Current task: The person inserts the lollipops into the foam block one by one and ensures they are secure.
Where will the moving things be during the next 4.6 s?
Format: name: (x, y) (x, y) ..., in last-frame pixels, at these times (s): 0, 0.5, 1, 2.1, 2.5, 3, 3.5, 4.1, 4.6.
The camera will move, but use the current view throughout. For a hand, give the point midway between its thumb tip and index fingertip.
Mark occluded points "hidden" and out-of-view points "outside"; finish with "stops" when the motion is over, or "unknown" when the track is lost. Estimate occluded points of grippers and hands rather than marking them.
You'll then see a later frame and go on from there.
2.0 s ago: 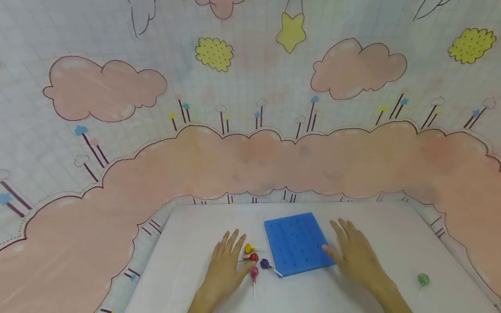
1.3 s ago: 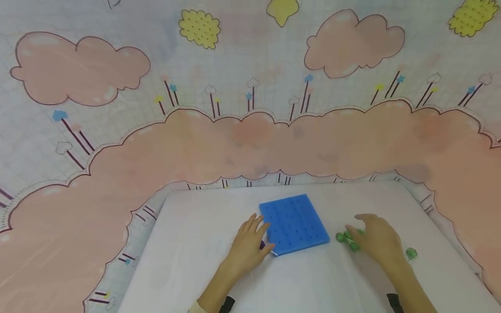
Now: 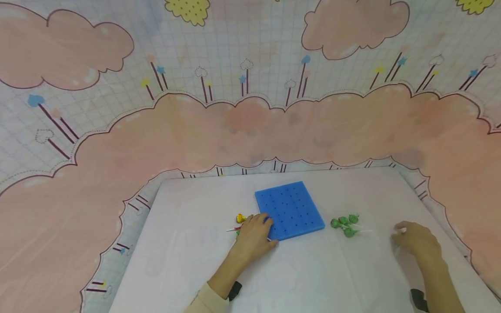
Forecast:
green lollipop: hidden (399, 236) (389, 212) (318, 192) (314, 191) (308, 189) (304, 189) (302, 191) (301, 191)
right hand: (390, 232) (393, 231) (381, 210) (312, 192) (307, 189) (301, 188) (298, 188) (296, 191) (294, 192)

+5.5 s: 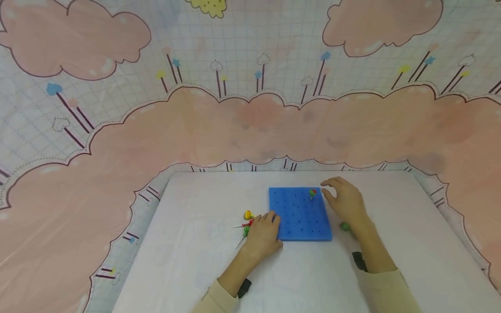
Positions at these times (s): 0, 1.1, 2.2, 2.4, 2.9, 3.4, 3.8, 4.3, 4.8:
green lollipop: (344, 226) (345, 227) (343, 221) (343, 218) (335, 208) (331, 201) (329, 198) (326, 197) (320, 196)
right hand: (317, 187) (338, 224) (335, 222) (333, 218) (327, 207) (323, 200) (321, 198) (319, 196) (315, 195)

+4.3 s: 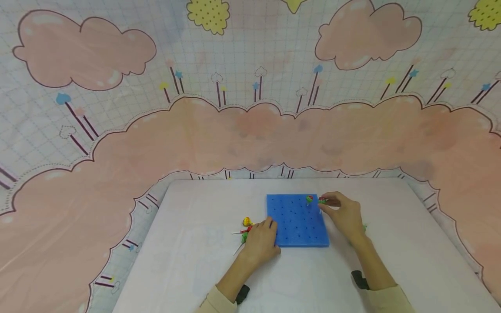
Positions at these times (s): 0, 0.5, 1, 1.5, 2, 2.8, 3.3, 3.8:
green lollipop: (322, 202) (316, 201) (314, 201) (313, 202) stops
right hand: (316, 201) (312, 200) (308, 202) (307, 202) (307, 203) (306, 207) (307, 207) (311, 204)

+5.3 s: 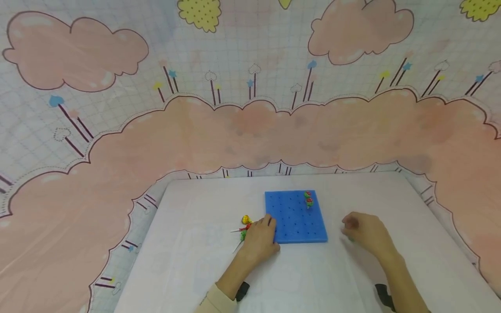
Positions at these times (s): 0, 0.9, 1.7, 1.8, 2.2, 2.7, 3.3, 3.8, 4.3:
green lollipop: hidden (356, 234) (362, 235) (362, 235) (360, 232) (345, 219) (325, 210) (314, 203) (307, 197)
right hand: (337, 227) (344, 239) (353, 236) (353, 236) (353, 234) (337, 218) (321, 208) (311, 200) (304, 194)

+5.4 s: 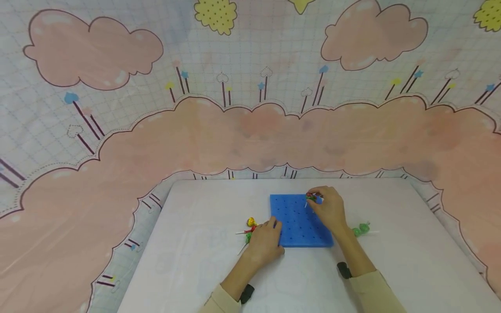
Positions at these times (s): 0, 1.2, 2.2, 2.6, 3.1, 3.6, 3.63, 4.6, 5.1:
right hand: (303, 196) (301, 197) (303, 198) (312, 198) (329, 202) (337, 216) (338, 217) (357, 225) (358, 227)

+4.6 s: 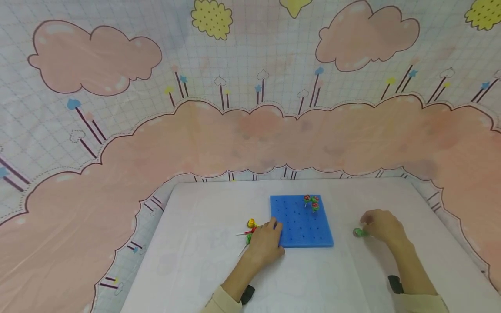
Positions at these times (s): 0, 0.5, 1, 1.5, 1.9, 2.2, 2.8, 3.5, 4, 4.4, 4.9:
green lollipop: (365, 226) (366, 225) (360, 215) (346, 208) (340, 205) (336, 205) (325, 204) (318, 203) (315, 201) stops
right hand: (357, 225) (358, 227) (352, 216) (338, 208) (330, 205) (326, 204) (318, 204) (313, 202) (310, 201) stops

